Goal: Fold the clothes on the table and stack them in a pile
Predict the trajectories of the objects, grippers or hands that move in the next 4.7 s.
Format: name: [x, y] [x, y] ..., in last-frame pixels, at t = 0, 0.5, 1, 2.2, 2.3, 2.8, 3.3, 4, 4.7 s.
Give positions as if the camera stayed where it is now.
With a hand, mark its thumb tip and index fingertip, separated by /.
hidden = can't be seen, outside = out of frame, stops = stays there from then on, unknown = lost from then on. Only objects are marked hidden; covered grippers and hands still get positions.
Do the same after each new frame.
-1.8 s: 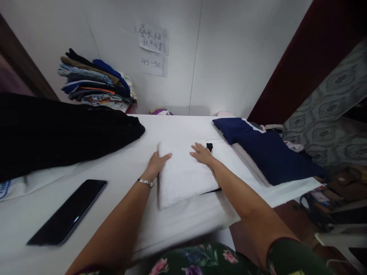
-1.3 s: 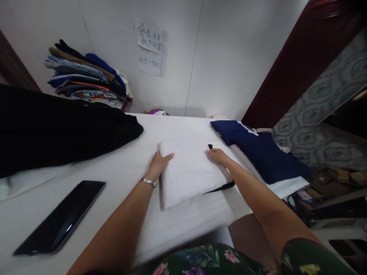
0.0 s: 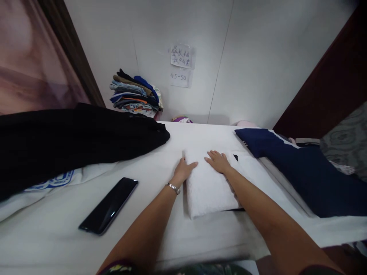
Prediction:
folded white garment with black trim: [212, 182] [213, 180] [216, 180] [221, 181] [221, 181] [221, 181] [221, 181] [212, 178] [211, 178]
left hand: [197, 162]/[188, 159] [216, 182]/[212, 167] [216, 182]/[211, 168] [184, 209]/[196, 194] [183, 209]/[195, 195] [195, 203]/[197, 188] [204, 167]/[198, 159] [194, 151]/[189, 150] [192, 146]/[188, 150]
right hand: [205, 158]/[207, 153] [206, 158]/[207, 152] [229, 177]/[228, 168] [249, 205]/[237, 190] [250, 205]/[238, 191] [247, 202]/[235, 185] [225, 182]/[225, 170] [226, 181]/[225, 171] [226, 149]/[229, 149]

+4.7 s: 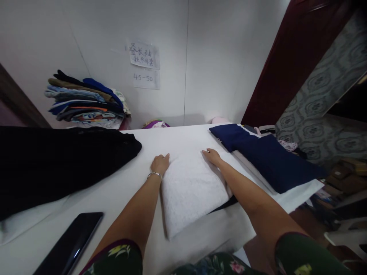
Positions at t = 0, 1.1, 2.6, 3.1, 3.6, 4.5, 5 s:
folded white garment with black trim: [190, 186] [189, 185] [193, 182] [196, 182] [193, 183] [204, 177] [206, 178]
right hand: [203, 151]/[206, 149] [197, 164]/[198, 154] [226, 182]/[224, 177] [219, 177]/[220, 176] [223, 180]/[223, 175] [228, 164]/[226, 159] [244, 173]/[248, 169]

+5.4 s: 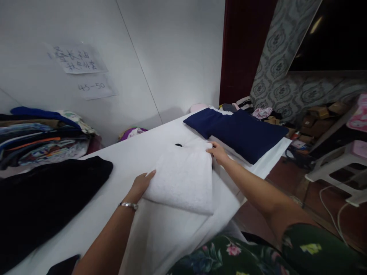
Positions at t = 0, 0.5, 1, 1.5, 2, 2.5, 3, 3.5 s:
left hand: [157, 169]/[155, 176] [156, 187]/[154, 194] [154, 194]/[151, 201] [158, 182]/[152, 175] [170, 167]/[162, 161] [172, 157]/[166, 155] [169, 157]/[166, 155] [153, 179]/[148, 179]
right hand: [206, 150]/[205, 143] [207, 149]/[206, 146] [214, 177]/[213, 166] [203, 168]/[200, 157] [185, 155]/[188, 147] [179, 150]/[186, 147] [183, 149]/[186, 146] [208, 164]/[208, 156]

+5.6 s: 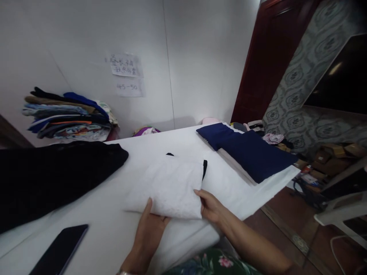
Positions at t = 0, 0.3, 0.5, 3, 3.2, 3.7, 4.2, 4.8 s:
folded white garment with black trim: [171, 187] [162, 199] [155, 207] [222, 127] [222, 128] [221, 124] [221, 128] [221, 132]
left hand: [157, 198]/[164, 198] [139, 202]/[144, 202] [130, 208]/[134, 208] [201, 141]/[195, 140] [195, 158]/[194, 158] [193, 169]/[195, 169] [194, 168]/[195, 170] [191, 174]/[195, 173]
right hand: [194, 192]/[189, 190] [192, 209]/[190, 210] [200, 182]/[199, 180] [243, 133]/[243, 128] [235, 138]/[233, 129] [219, 132]/[218, 133] [216, 144]/[214, 138] [196, 181]/[190, 172]

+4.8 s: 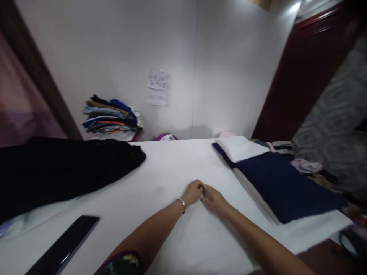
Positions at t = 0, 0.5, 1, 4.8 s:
black blazer with crest: [56, 170] [56, 170] outside [160, 139]
left hand: [201, 188]/[205, 188] [133, 168]/[136, 163] [94, 156]/[94, 159] unknown
right hand: [204, 198]/[200, 187] [204, 207]/[200, 199] [204, 208]/[200, 198] [252, 137]/[255, 144]

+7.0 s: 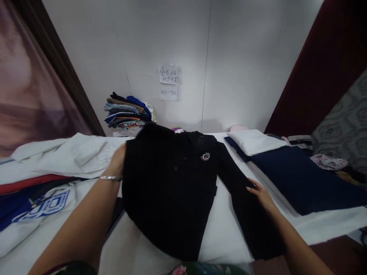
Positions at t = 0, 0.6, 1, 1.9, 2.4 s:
black blazer with crest: [175, 187] [172, 188] [173, 187] [194, 189] [195, 191]
right hand: [247, 187]/[246, 179] [258, 174]/[257, 167] [244, 177]/[244, 169] [240, 163]/[236, 158] [230, 187]/[232, 177]

